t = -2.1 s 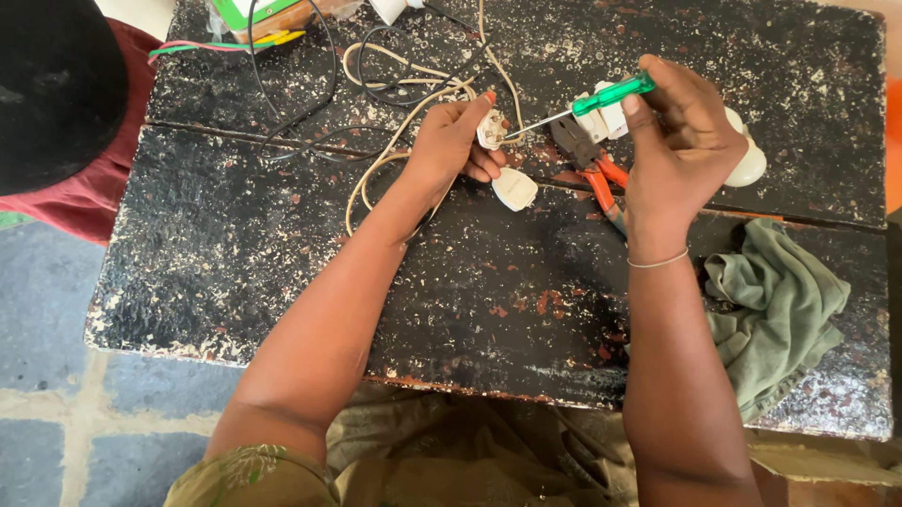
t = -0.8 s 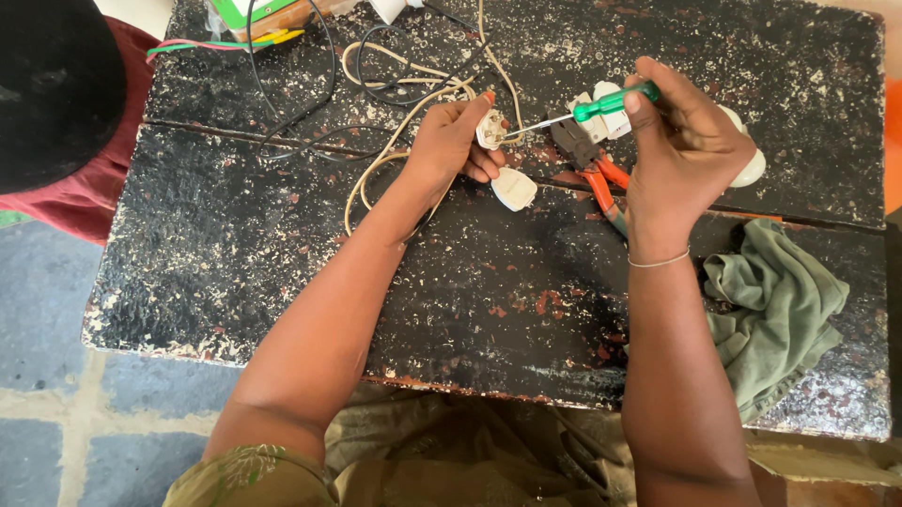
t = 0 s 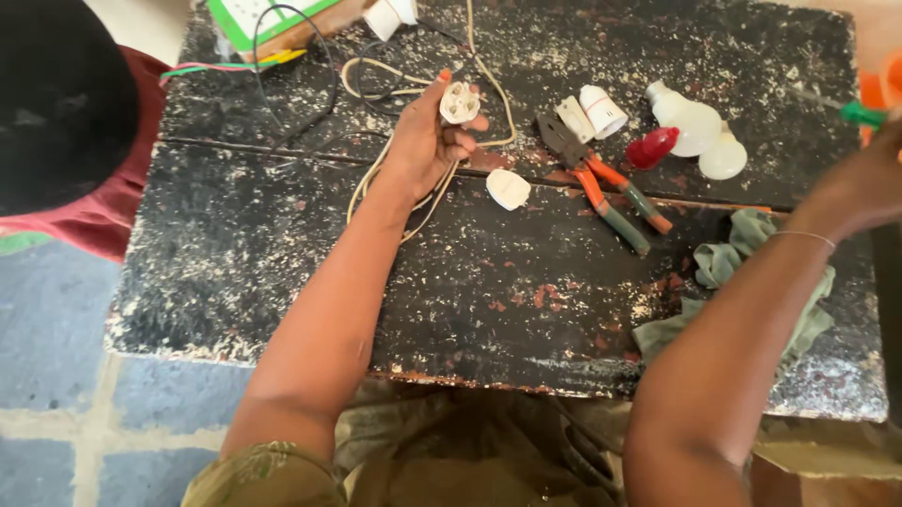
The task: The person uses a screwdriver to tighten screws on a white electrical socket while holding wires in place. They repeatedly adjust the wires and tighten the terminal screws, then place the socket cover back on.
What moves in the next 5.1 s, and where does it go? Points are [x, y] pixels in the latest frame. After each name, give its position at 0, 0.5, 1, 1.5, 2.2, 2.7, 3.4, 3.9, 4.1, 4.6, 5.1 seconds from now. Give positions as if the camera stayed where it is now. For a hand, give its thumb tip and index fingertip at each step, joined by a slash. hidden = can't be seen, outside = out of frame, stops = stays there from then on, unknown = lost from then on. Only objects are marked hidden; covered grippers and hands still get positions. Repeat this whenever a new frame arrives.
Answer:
green-handled screwdriver: [848, 110] [762, 133] stops
white socket base with terminals: [459, 103] [456, 89] [456, 77] [450, 67] [493, 86] [493, 95] [497, 102] [497, 102] [496, 98] [489, 92] [501, 98]
black wire: [331, 101] [331, 101] [331, 101] [323, 101] [353, 88] [357, 93] stops
left hand: [437, 78]/[474, 92] [428, 71]/[470, 64] [426, 73]/[452, 47] [425, 70]/[445, 36] [480, 99]/[484, 52] [498, 123]/[497, 63] [504, 129]/[506, 71] [504, 130]/[505, 74] [500, 127]/[500, 71] [489, 103]/[498, 64] [489, 109]/[489, 52]
right hand: outside/[896, 120] [780, 125]/[807, 111] [415, 253]/[410, 211] [419, 205]/[418, 194] [516, 118]/[521, 87] [517, 117]/[527, 90] [526, 110]/[529, 89] [526, 119]/[530, 107] [537, 114]/[542, 88] [504, 133]/[510, 94] [520, 117]/[522, 84]

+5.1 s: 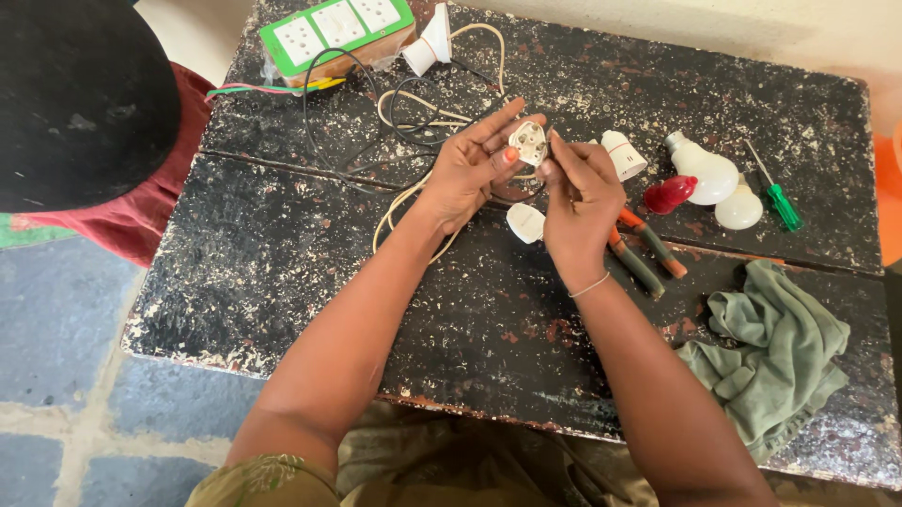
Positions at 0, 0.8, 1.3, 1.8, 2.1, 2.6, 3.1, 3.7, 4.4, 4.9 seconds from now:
left hand: [516, 151]/[521, 100] [519, 159]/[518, 96] [520, 161]/[523, 100] [524, 165]/[531, 111] [528, 167]/[534, 120] [526, 162]/[532, 115] [526, 172]/[534, 126] [524, 167]/[528, 116] [513, 154]/[512, 105] [521, 149]/[520, 101]
right hand: [545, 161]/[550, 131] [550, 173]/[539, 159] [552, 173]/[541, 161] [549, 177]/[541, 161] [556, 176]/[543, 160] [541, 169]/[543, 156] [544, 168]/[545, 162] [538, 168]/[538, 161] [528, 167]/[526, 153] [577, 154]/[568, 135]

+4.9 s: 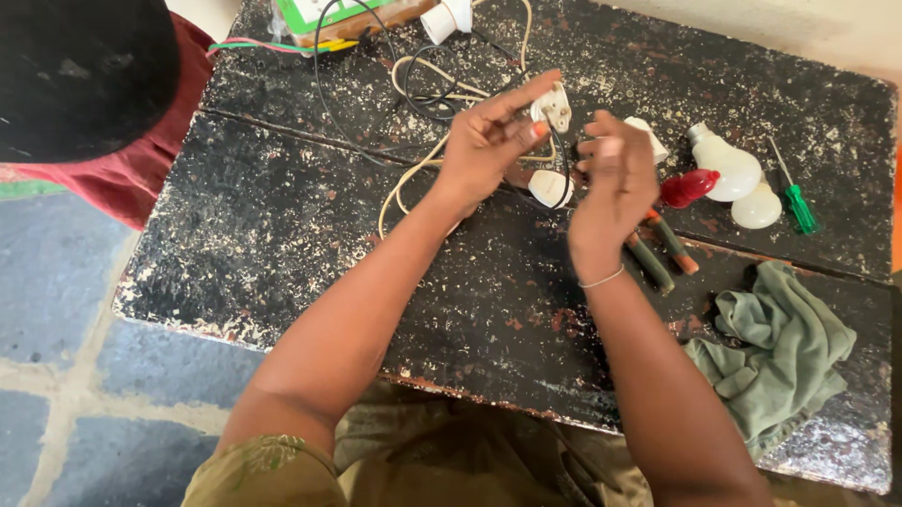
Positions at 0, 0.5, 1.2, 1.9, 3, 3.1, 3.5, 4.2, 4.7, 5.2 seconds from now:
white socket base with terminals: [551, 108] [483, 68] [535, 110] [555, 127] stops
black wire: [409, 99] [382, 113] [406, 106] [412, 112] [410, 107] stops
cream wire: [438, 146] [438, 146] [438, 146] [444, 144] [422, 160] [432, 159] [442, 152] stops
left hand: [546, 131]/[550, 78] [466, 87]/[471, 43] [525, 124]/[530, 79] [539, 132]/[547, 93] [509, 115]/[518, 94] [531, 130]/[539, 110] [540, 145]/[536, 137] stops
right hand: [609, 140]/[599, 119] [532, 167]/[529, 143] [573, 149]/[569, 122] [547, 153]/[577, 105] stops

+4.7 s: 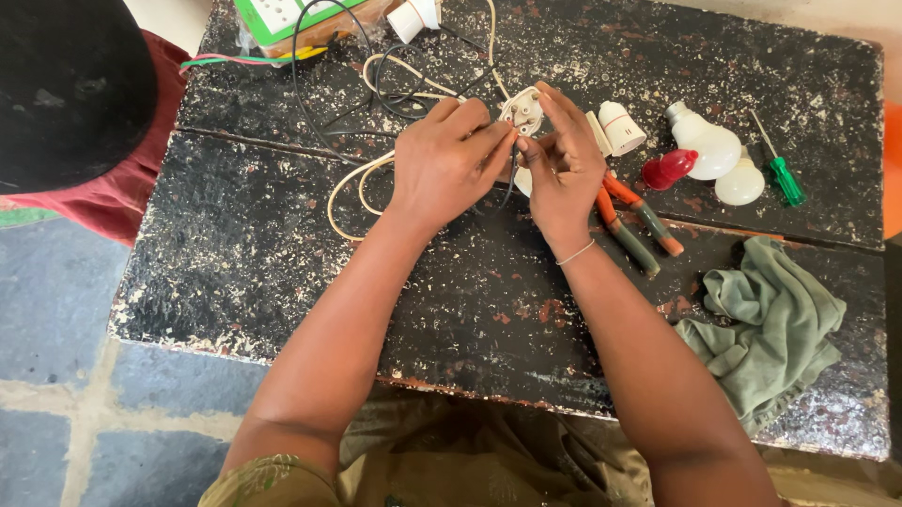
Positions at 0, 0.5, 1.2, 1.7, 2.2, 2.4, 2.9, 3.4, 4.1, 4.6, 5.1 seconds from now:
white socket base with terminals: [523, 111] [526, 109] [536, 107] [535, 105] [541, 105] [535, 105] [535, 106] [531, 105] [531, 110] [527, 111] [534, 107]
left hand: [509, 135]/[505, 129] [514, 131]/[507, 128] [506, 131]/[509, 117] [508, 132]/[511, 117] [506, 135]/[512, 122] [499, 124]/[502, 114] [504, 135]/[514, 114] [496, 133]/[513, 115] [520, 158]/[507, 146] [513, 161]/[499, 154] [513, 134]/[513, 115]

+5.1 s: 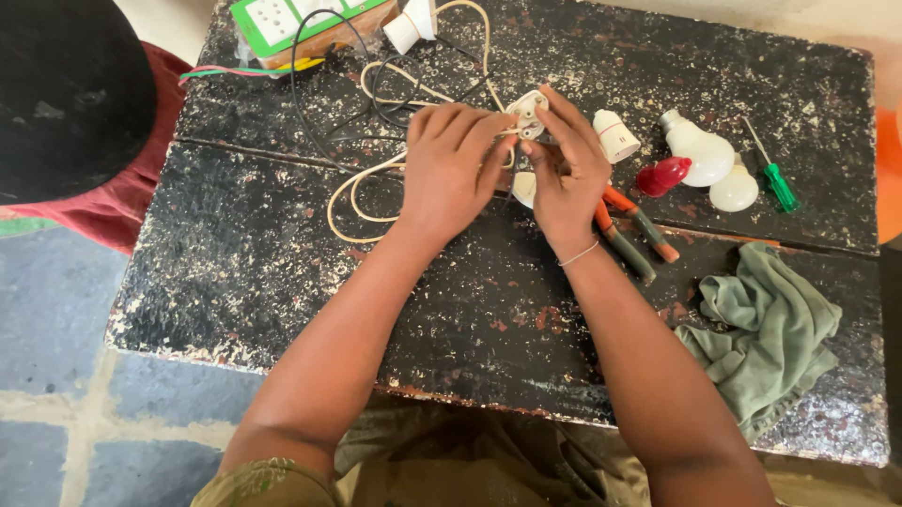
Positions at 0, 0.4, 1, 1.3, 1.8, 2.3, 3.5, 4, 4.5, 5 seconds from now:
green-handled screwdriver: [771, 169] [771, 169] [771, 169] [771, 169] [771, 169] [771, 169] [805, 65] [599, 126] [616, 133] [608, 134]
white socket base with terminals: [528, 114] [529, 116] [524, 117] [519, 119] [519, 119] [519, 120] [510, 109] [517, 118] [520, 121] [526, 120]
cream wire: [402, 156] [406, 164] [403, 172] [401, 172] [406, 170] [412, 170] [408, 166] [408, 172] [410, 171] [423, 168]
left hand: [508, 140]/[508, 121] [504, 148]/[510, 133] [510, 146]/[513, 108] [506, 147]/[507, 116] [507, 149]/[508, 114] [511, 147]/[504, 103] [504, 143]/[502, 104] [502, 138]/[504, 108] [506, 139]/[511, 112] [517, 149]/[514, 108]
right hand: [530, 142]/[535, 106] [531, 140]/[539, 102] [523, 143]/[533, 108] [519, 147]/[527, 110] [525, 142]/[530, 114] [559, 140]/[559, 110] [791, 91]/[805, 87] [615, 132]/[657, 102] [625, 138]/[685, 110] [615, 133]/[661, 127]

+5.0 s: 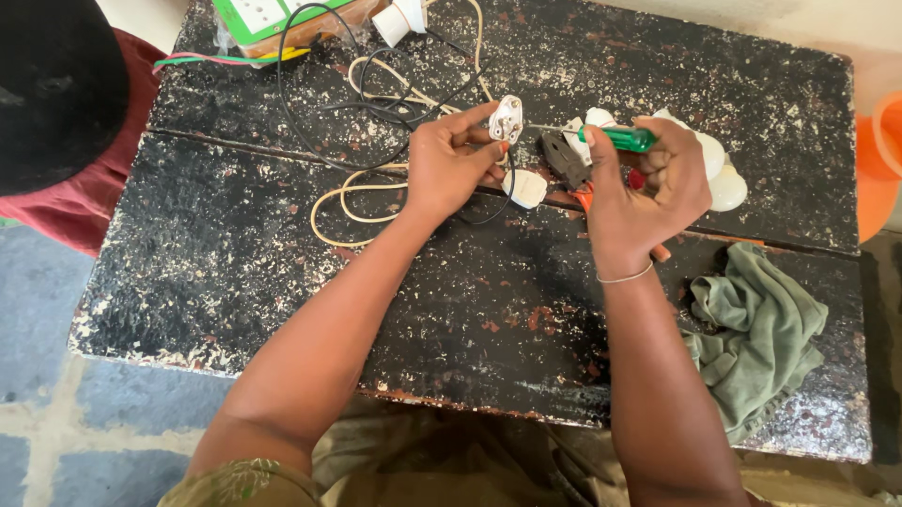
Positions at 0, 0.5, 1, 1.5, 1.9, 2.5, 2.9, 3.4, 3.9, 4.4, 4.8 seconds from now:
green-handled screwdriver: [589, 134] [586, 133] [585, 132] [582, 130] [582, 124] [585, 121] [593, 122] [584, 123] [581, 118] [576, 114] [571, 122]
right hand: [596, 133]/[640, 128] [598, 128]/[648, 123] [599, 126]/[647, 121] [594, 126]/[644, 114] [598, 122]/[637, 92] [619, 116]/[643, 94] [629, 117]/[654, 99] [614, 119]/[642, 97] [614, 113]/[642, 86] [613, 116]/[627, 90] [617, 115]/[627, 84]

